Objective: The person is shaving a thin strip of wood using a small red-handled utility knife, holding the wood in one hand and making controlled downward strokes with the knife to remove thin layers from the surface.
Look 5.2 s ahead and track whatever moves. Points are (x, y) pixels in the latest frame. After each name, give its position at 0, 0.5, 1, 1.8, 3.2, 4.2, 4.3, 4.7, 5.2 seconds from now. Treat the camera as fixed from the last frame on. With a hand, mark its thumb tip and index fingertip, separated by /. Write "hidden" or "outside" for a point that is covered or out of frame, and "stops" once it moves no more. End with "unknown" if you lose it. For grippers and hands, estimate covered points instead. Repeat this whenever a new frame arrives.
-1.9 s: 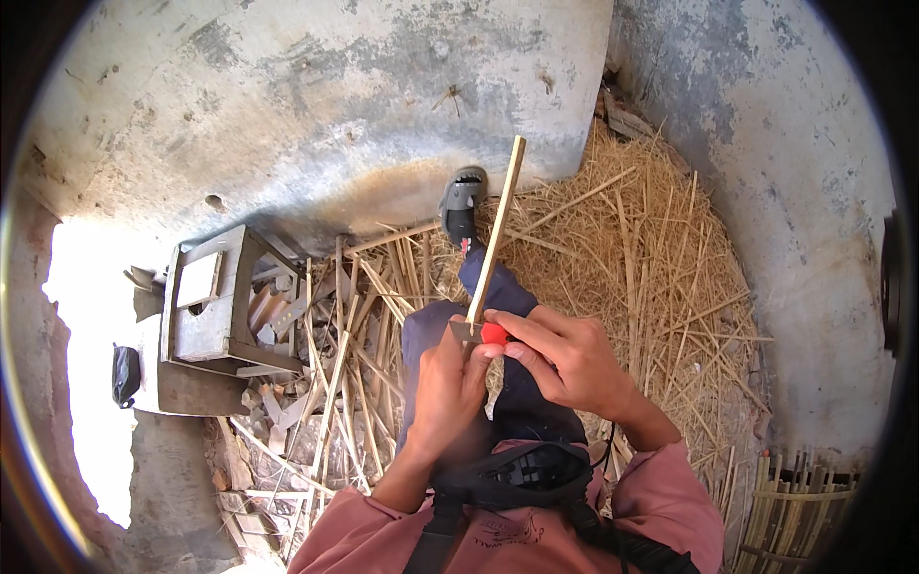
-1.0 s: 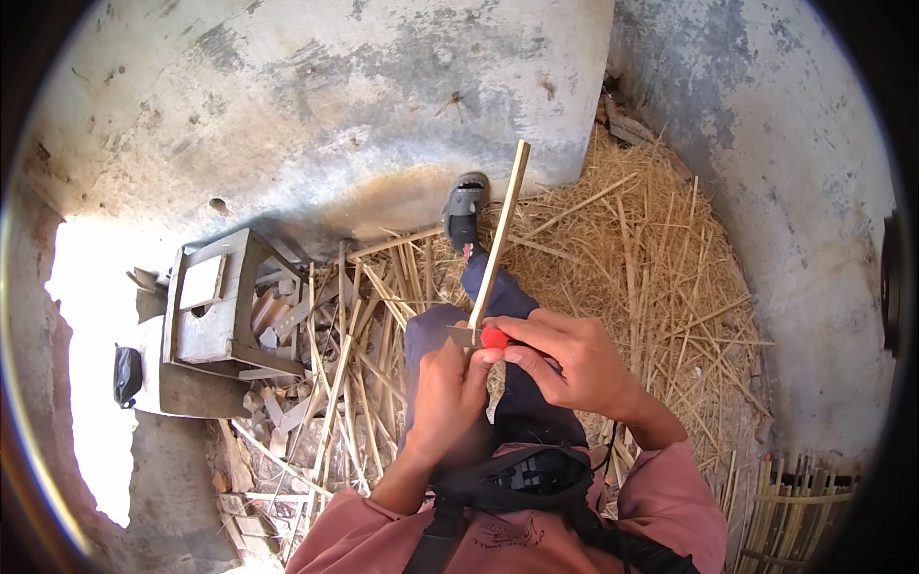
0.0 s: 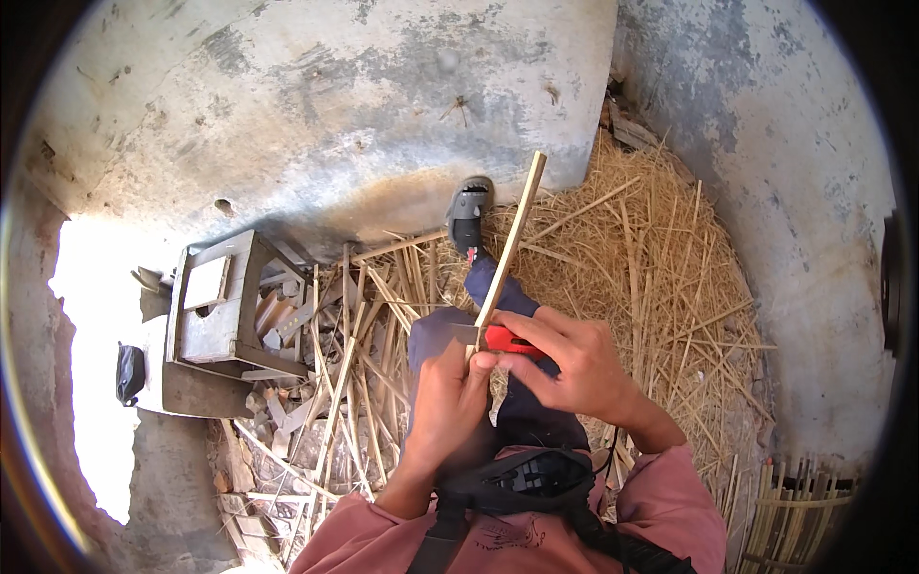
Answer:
pale wood strip: (504, 264) (513, 270) (510, 289) (494, 288) (510, 292) (514, 289) (513, 289) (513, 286) (510, 281)
red-handled utility knife: (504, 339) (514, 334) (537, 309) (529, 336) (610, 253) (516, 356) (514, 356) (512, 358) (510, 351)
left hand: (506, 350)/(485, 342) (530, 371)/(488, 356) (516, 379)/(480, 373) (479, 367)/(474, 362) (481, 363)/(482, 364) (521, 381)/(498, 357) (524, 377)/(500, 355) (521, 372)/(502, 364) (515, 361)/(501, 356)
right hand: (506, 359)/(499, 314) (509, 352)/(508, 309) (555, 298)/(559, 273) (521, 349)/(525, 324) (598, 260)/(599, 251) (508, 372)/(513, 343) (507, 373)/(511, 343) (507, 367)/(510, 341) (501, 361)/(511, 334)

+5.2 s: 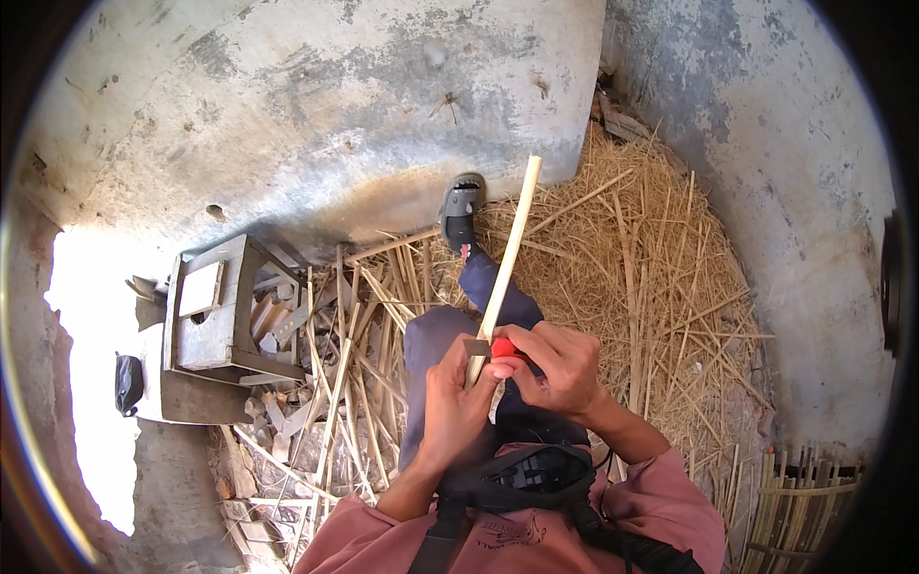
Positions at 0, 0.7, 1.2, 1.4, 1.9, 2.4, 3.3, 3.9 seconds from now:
pale wood strip: (503, 278) (497, 278) (496, 277) (495, 278) (496, 279) (493, 310) (506, 291) (501, 286)
red-handled utility knife: (505, 349) (511, 341) (509, 341) (508, 337) (511, 326) (659, 180) (513, 351) (507, 354)
left hand: (510, 359)/(496, 354) (492, 361)/(487, 350) (501, 358)/(482, 360) (496, 354)/(478, 356) (489, 355)/(474, 350) (484, 379)/(467, 381) (509, 374)/(493, 357) (513, 367)/(489, 362)
right hand: (496, 359)/(505, 332) (504, 356)/(503, 321) (504, 354)/(505, 322) (501, 352)/(506, 319) (505, 339)/(511, 310) (644, 181)/(647, 185) (502, 368)/(509, 342) (502, 364)/(503, 339)

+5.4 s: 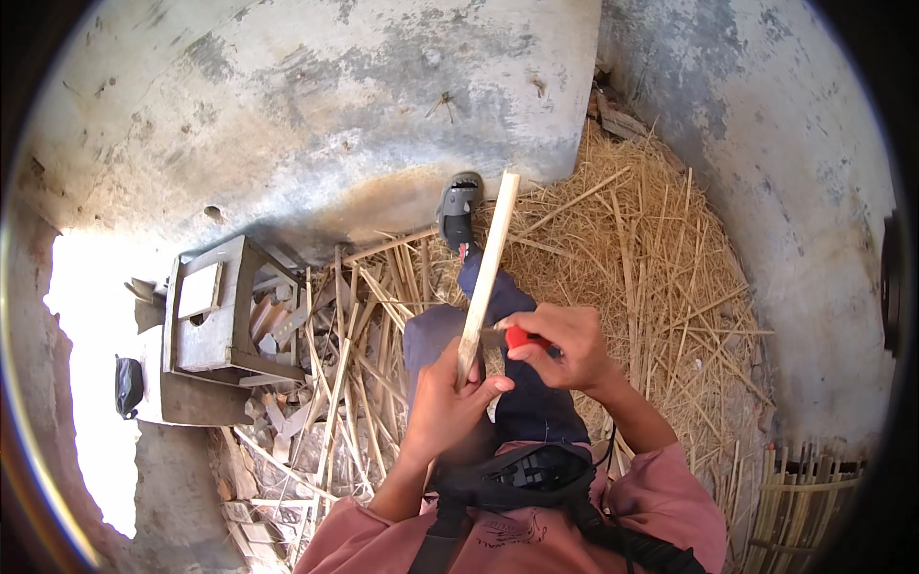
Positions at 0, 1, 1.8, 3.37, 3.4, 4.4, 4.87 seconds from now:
pale wood strip: (485, 283) (488, 286) (482, 285) (489, 285) (489, 285) (482, 278) (495, 300)
red-handled utility knife: (520, 339) (504, 324) (633, 257) (500, 346) (500, 345) (500, 323) (563, 212)
left hand: (508, 373)/(485, 360) (501, 356)/(487, 365) (475, 351)/(470, 370) (501, 355)/(496, 351) (501, 355)/(495, 350) (482, 351)/(471, 350) (481, 365)/(471, 374)
right hand: (506, 350)/(510, 323) (504, 331)/(504, 309) (631, 256)/(631, 235) (498, 359)/(496, 330) (498, 358)/(496, 329) (494, 339)/(497, 307) (556, 220)/(559, 202)

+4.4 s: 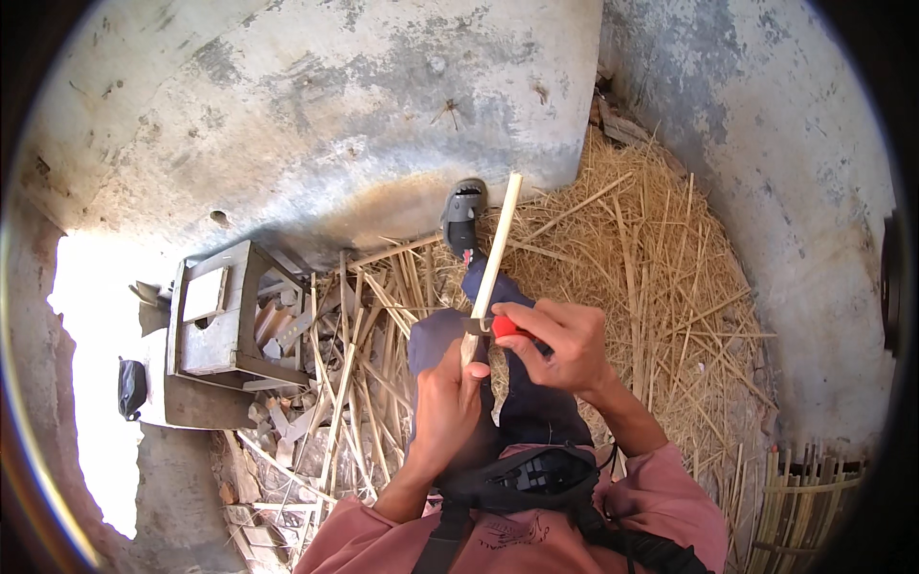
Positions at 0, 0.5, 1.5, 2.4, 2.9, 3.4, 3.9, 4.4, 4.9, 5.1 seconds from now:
pale wood strip: (488, 281) (501, 304) (497, 320) (508, 288) (503, 287) (503, 288) (489, 300) (496, 301) stops
red-handled utility knife: (505, 326) (567, 216) (566, 262) (511, 347) (515, 331) (530, 297) (545, 255) (554, 253) stops
left hand: (488, 353)/(477, 353) (486, 367)/(477, 377) (491, 354)/(476, 356) (515, 360)/(486, 361) (503, 356)/(478, 366) (495, 354)/(474, 371) (483, 360)/(468, 375) (488, 363)/(469, 376) stops
right hand: (500, 341)/(503, 310) (560, 225)/(563, 207) (550, 267)/(535, 272) (508, 358)/(503, 330) (511, 342)/(510, 311) (526, 301)/(529, 277) (537, 265)/(540, 244) (542, 267)/(547, 243) (543, 261)/(549, 239) (541, 254)/(548, 235)

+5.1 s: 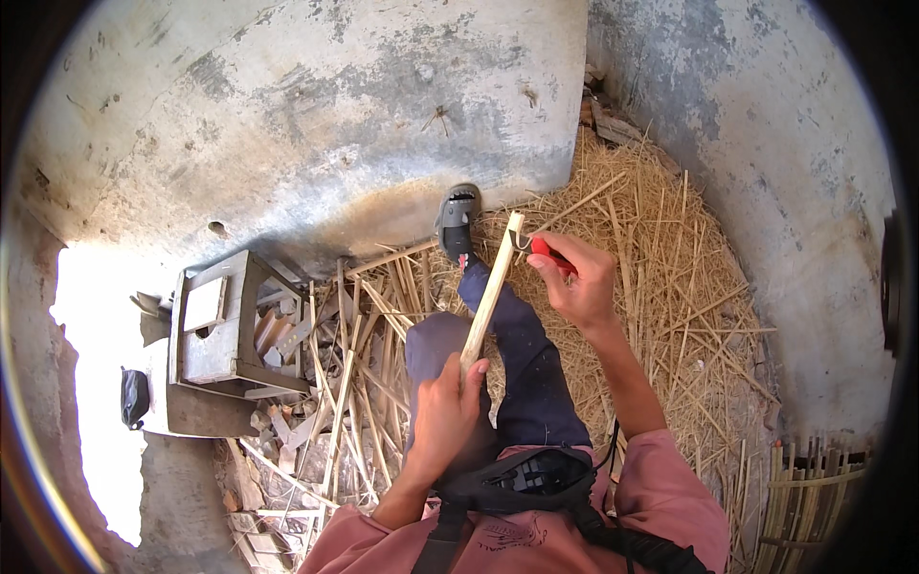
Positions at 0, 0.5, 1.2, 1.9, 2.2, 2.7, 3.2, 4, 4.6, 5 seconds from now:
pale wood strip: (488, 300) (469, 300) (465, 304) (533, 313) (497, 313) (491, 282) (517, 250) (529, 254) (528, 289) (527, 267)
red-handled utility knife: (543, 248) (517, 243) (576, 253) (627, 219) (656, 216) (628, 260) (530, 316) (575, 261) (569, 274) (556, 292)
left hand: (484, 362)/(465, 378) (470, 358)/(458, 374) (463, 358)/(443, 371) (476, 400)/(472, 388) (448, 385)/(451, 393) (449, 369)/(458, 377) (481, 354)/(486, 364) (478, 378)/(480, 386) (499, 367)/(485, 339) (501, 342)/(500, 339)
right hand: (529, 256)/(535, 238) (506, 252)/(515, 231) (557, 248)/(545, 249) (601, 211)/(587, 219) (637, 200)/(625, 198) (619, 264)/(621, 261) (525, 329)/(523, 307) (562, 273)/(561, 249) (538, 271)/(511, 278) (541, 307)/(534, 284)

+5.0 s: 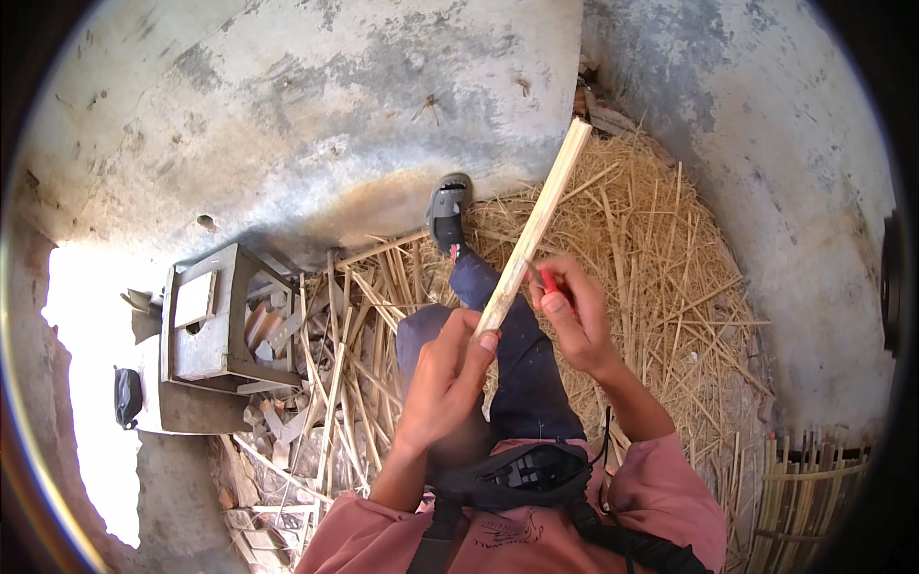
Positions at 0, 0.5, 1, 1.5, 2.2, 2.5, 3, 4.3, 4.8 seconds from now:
pale wood strip: (520, 258) (516, 257) (519, 259) (518, 257) (502, 253) (512, 260) (501, 256) (493, 255) (488, 258)
red-handled utility knife: (550, 284) (517, 330) (514, 340) (513, 336) (510, 341) (509, 345) (510, 328) (507, 322) (503, 336)
left hand: (493, 335)/(491, 333) (522, 351)/(495, 303) (528, 362)/(505, 315) (526, 355)/(506, 328) (524, 363)/(496, 318) (521, 364)/(498, 313) (512, 345)/(495, 321) (508, 338)/(492, 323) (507, 355)/(484, 315)
right hand: (534, 300)/(527, 276) (512, 345)/(508, 307) (513, 351)/(505, 315) (522, 345)/(508, 308) (507, 354)/(496, 309) (506, 355)/(495, 314) (513, 338)/(500, 298) (508, 333)/(500, 291) (498, 349)/(489, 304)

